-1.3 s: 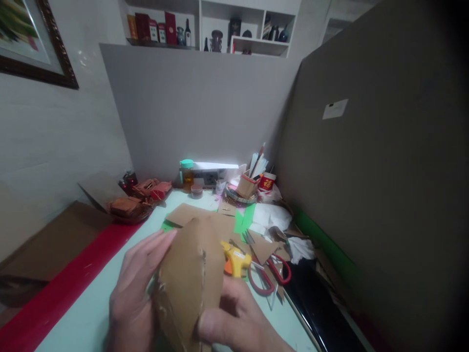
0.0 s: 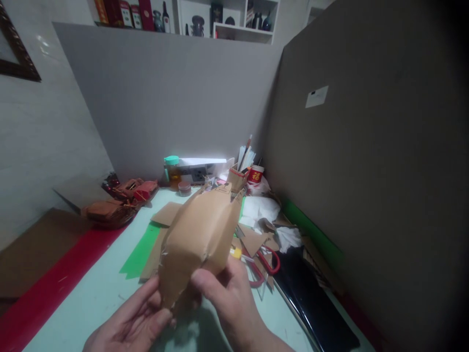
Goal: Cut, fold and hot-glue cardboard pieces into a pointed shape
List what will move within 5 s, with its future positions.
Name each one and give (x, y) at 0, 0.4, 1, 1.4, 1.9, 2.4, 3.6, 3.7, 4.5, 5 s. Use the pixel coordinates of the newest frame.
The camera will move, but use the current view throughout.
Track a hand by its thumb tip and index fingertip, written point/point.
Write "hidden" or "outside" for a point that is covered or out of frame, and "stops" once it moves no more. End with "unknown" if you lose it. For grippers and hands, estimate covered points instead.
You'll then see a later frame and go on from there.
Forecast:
pointed boat-shaped cardboard piece: (196, 240) (197, 247) (164, 281) (173, 278) (180, 270) (180, 270) (159, 276) (159, 279) (169, 266) (155, 272)
right hand: (191, 271)/(191, 278) (191, 264)/(190, 273) (178, 296)/(167, 291) (181, 300)/(165, 280) (180, 294)/(168, 284) (172, 304)/(169, 291) (195, 258)/(197, 265) (192, 268)/(188, 262) (188, 294)/(186, 304) (204, 268)/(203, 261)

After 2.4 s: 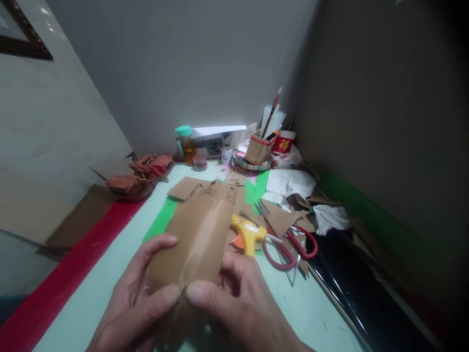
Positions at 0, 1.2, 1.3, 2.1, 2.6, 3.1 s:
pointed boat-shaped cardboard piece: (192, 252) (167, 258) (166, 262) (176, 248) (163, 252) (155, 256)
left hand: (184, 270)/(163, 237) (154, 252)/(134, 219) (159, 258)/(137, 219) (177, 274)/(155, 229) (145, 255)/(134, 224) (127, 249)/(122, 218)
right hand: (176, 302)/(178, 276) (209, 240)/(211, 248) (205, 253)/(199, 245) (200, 285)/(197, 300) (220, 256)/(217, 250) (217, 242)/(209, 255)

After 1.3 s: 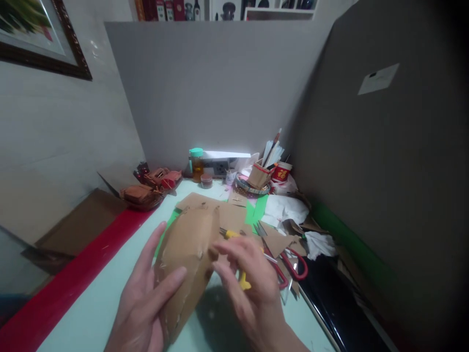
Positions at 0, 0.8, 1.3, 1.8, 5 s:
pointed boat-shaped cardboard piece: (187, 262) (196, 251) (182, 255) (177, 257) (172, 321)
left hand: (189, 255)/(163, 225) (197, 272)/(177, 235) (172, 254)/(159, 229) (164, 246)/(151, 222) outside
right hand: (219, 257)/(215, 251) (215, 281)/(213, 291) (231, 260)/(232, 253) (228, 250)/(219, 261) outside/(173, 349)

